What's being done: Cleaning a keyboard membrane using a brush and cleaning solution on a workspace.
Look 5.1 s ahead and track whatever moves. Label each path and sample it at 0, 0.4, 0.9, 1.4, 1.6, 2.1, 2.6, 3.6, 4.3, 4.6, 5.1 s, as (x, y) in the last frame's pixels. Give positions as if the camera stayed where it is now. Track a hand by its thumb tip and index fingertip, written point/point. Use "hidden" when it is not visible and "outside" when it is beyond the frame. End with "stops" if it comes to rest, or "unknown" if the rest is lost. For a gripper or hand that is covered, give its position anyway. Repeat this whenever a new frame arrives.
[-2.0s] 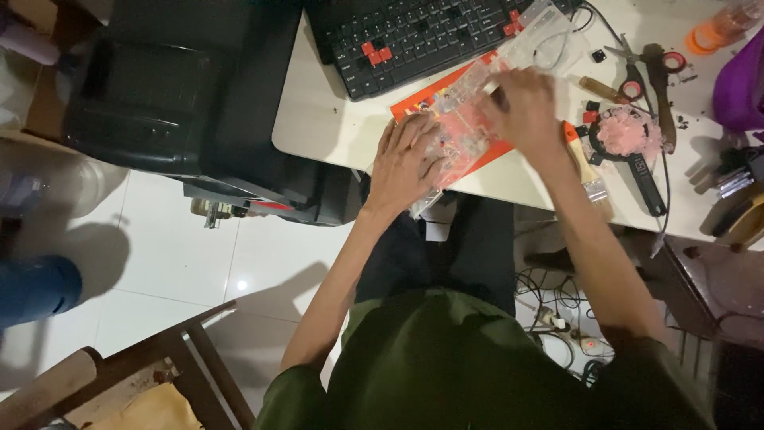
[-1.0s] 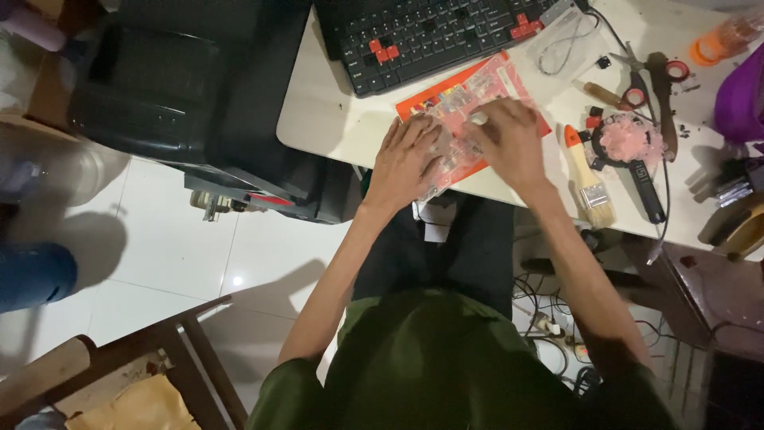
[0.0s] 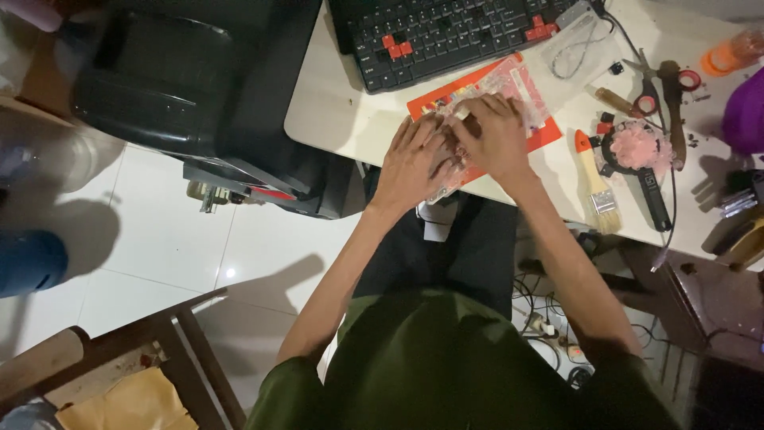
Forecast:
small white eraser: (461, 113) (463, 101) (455, 102) (489, 92) (502, 84) (470, 90) (482, 85) (499, 93) (474, 121) (490, 115) (461, 128)
left hand: (451, 162)/(444, 138) (455, 162)/(449, 138) (451, 163)/(447, 135) (448, 163)/(450, 134) (437, 170)/(433, 138) (434, 167)/(431, 139) (434, 170)/(432, 142) (444, 171)/(434, 141) stops
right hand: (454, 121)/(461, 108) (453, 111)/(459, 98) (445, 108)/(456, 97) (479, 99)/(483, 92) (489, 93)/(496, 84) (461, 99)/(470, 89) (472, 94)/(483, 89) (485, 101)/(498, 90) (462, 127)/(473, 117) (483, 123)/(489, 111) (451, 135)/(460, 126)

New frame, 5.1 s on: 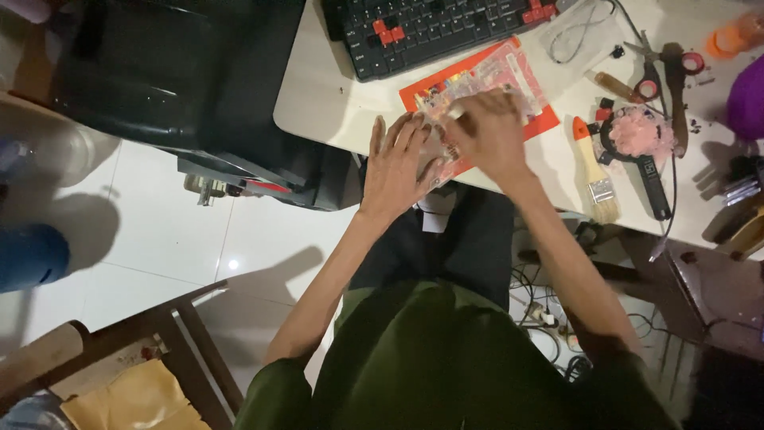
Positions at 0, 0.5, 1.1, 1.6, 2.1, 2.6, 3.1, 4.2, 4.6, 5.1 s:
small white eraser: (455, 113) (447, 119) (491, 106) (499, 100) (513, 100) (510, 118) (492, 137) (510, 124) (487, 129) (501, 109)
right hand: (445, 121)/(454, 112) (436, 128)/(443, 117) (481, 115)/(489, 105) (490, 107)/(500, 97) (500, 105)/(513, 96) (498, 125)/(509, 116) (477, 142)/(484, 136) (500, 131)/(507, 122) (476, 134)/(486, 127) (484, 116)/(499, 107)

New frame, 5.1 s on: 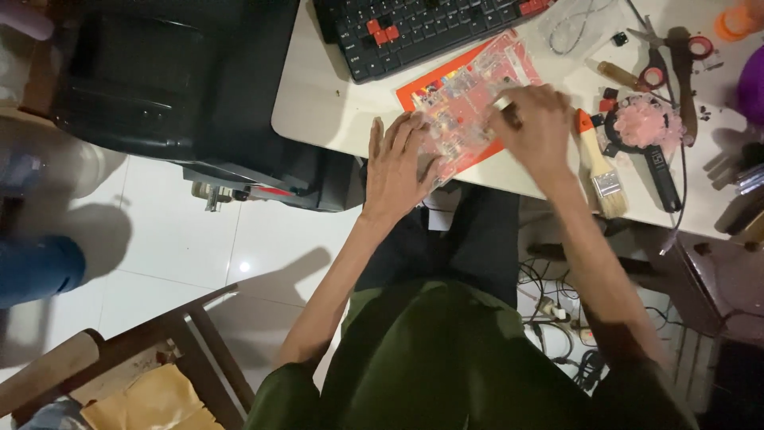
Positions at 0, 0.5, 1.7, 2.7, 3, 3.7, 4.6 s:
small white eraser: (501, 103) (511, 87) (519, 104) (556, 73) (509, 93) (513, 83) (557, 151)
right hand: (485, 111)/(500, 101) (500, 95)/(511, 85) (501, 114)/(517, 100) (542, 82)/(558, 73) (497, 101)/(504, 91) (501, 95)/(508, 83) (587, 153)/(601, 147)

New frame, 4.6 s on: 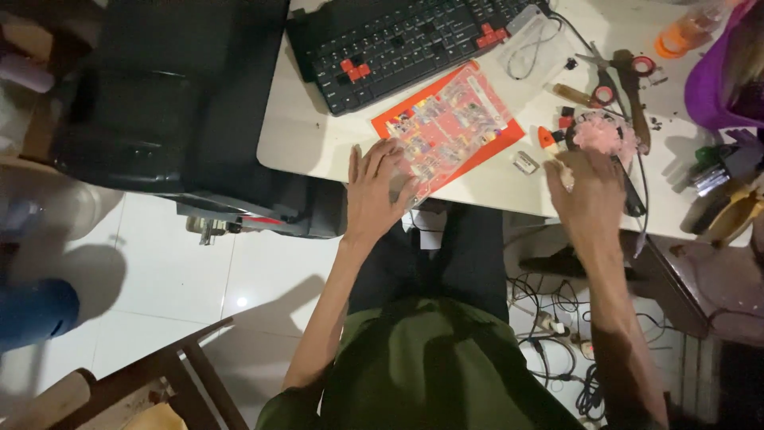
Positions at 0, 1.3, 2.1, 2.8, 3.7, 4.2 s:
wooden paintbrush with orange tip: (563, 171) (491, 128) (489, 99) (475, 98) (466, 168) (500, 139)
left hand: (419, 179)/(404, 154) (414, 178)/(402, 153) (415, 178)/(400, 152) (415, 179)/(400, 154) (428, 185)/(416, 158) (423, 184)/(426, 157)
right hand: (548, 165)/(560, 159) (492, 134)/(490, 126) (491, 105)/(490, 97) (472, 102)/(470, 92) (464, 169)/(461, 162) (497, 147)/(498, 143)

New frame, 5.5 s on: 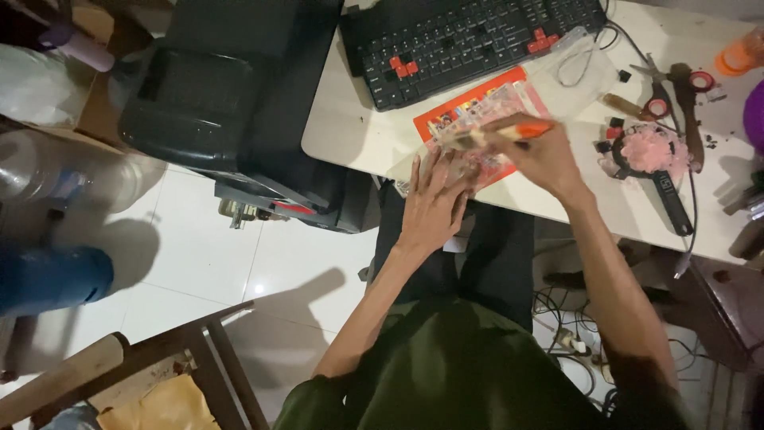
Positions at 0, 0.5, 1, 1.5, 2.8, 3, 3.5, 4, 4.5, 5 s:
clear plastic keyboard membrane: (497, 121) (498, 123) (491, 124) (496, 130) (460, 163) (457, 163) (456, 165) (460, 163) stops
wooden paintbrush with orange tip: (492, 135) (532, 101) (534, 145) (594, 120) (557, 137) (516, 171) (523, 135) (511, 128) (530, 137) (609, 122)
left hand: (467, 188)/(474, 171) (469, 188)/(475, 170) (485, 197)/(473, 176) (460, 209)/(472, 166) (443, 214)/(454, 188) (444, 210)/(452, 189) (446, 210)/(457, 188) (455, 212)/(464, 186) (451, 210)/(464, 181) (450, 216)/(459, 178)
right hand: (486, 146)/(487, 132) (538, 103)/(527, 90) (524, 150)/(528, 139) (580, 121)/(587, 115) (559, 138)/(558, 134) (510, 178)/(509, 173) (517, 145)/(522, 135) (506, 134)/(503, 120) (533, 146)/(527, 134) (602, 121)/(607, 110)

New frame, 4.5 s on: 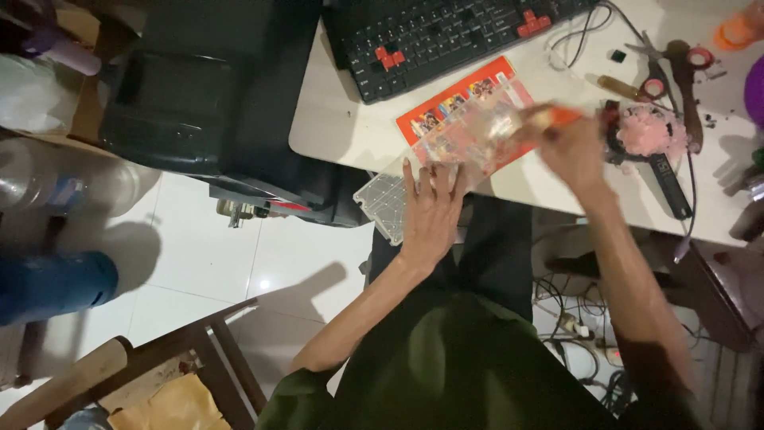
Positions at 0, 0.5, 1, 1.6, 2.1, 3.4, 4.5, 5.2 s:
clear plastic keyboard membrane: (451, 153) (456, 156) (454, 161) (439, 167) (439, 167) (440, 169) (446, 178) (448, 144)
wooden paintbrush with orange tip: (525, 122) (606, 102) (560, 133) (519, 154) (571, 104) (537, 107) (537, 179) (548, 103)
left hand: (447, 200)/(458, 170) (445, 206)/(453, 167) (415, 203)/(419, 169) (435, 208)/(447, 181) (429, 215)/(448, 183) (434, 219)/(448, 188) (455, 208)/(462, 176) (394, 107)/(407, 92)
right hand: (529, 131)/(522, 119) (599, 102)/(604, 89) (554, 139)/(557, 129) (522, 157)/(519, 152) (580, 113)/(584, 109) (532, 109)/(531, 96) (502, 148)/(513, 167) (473, 127)/(501, 119)

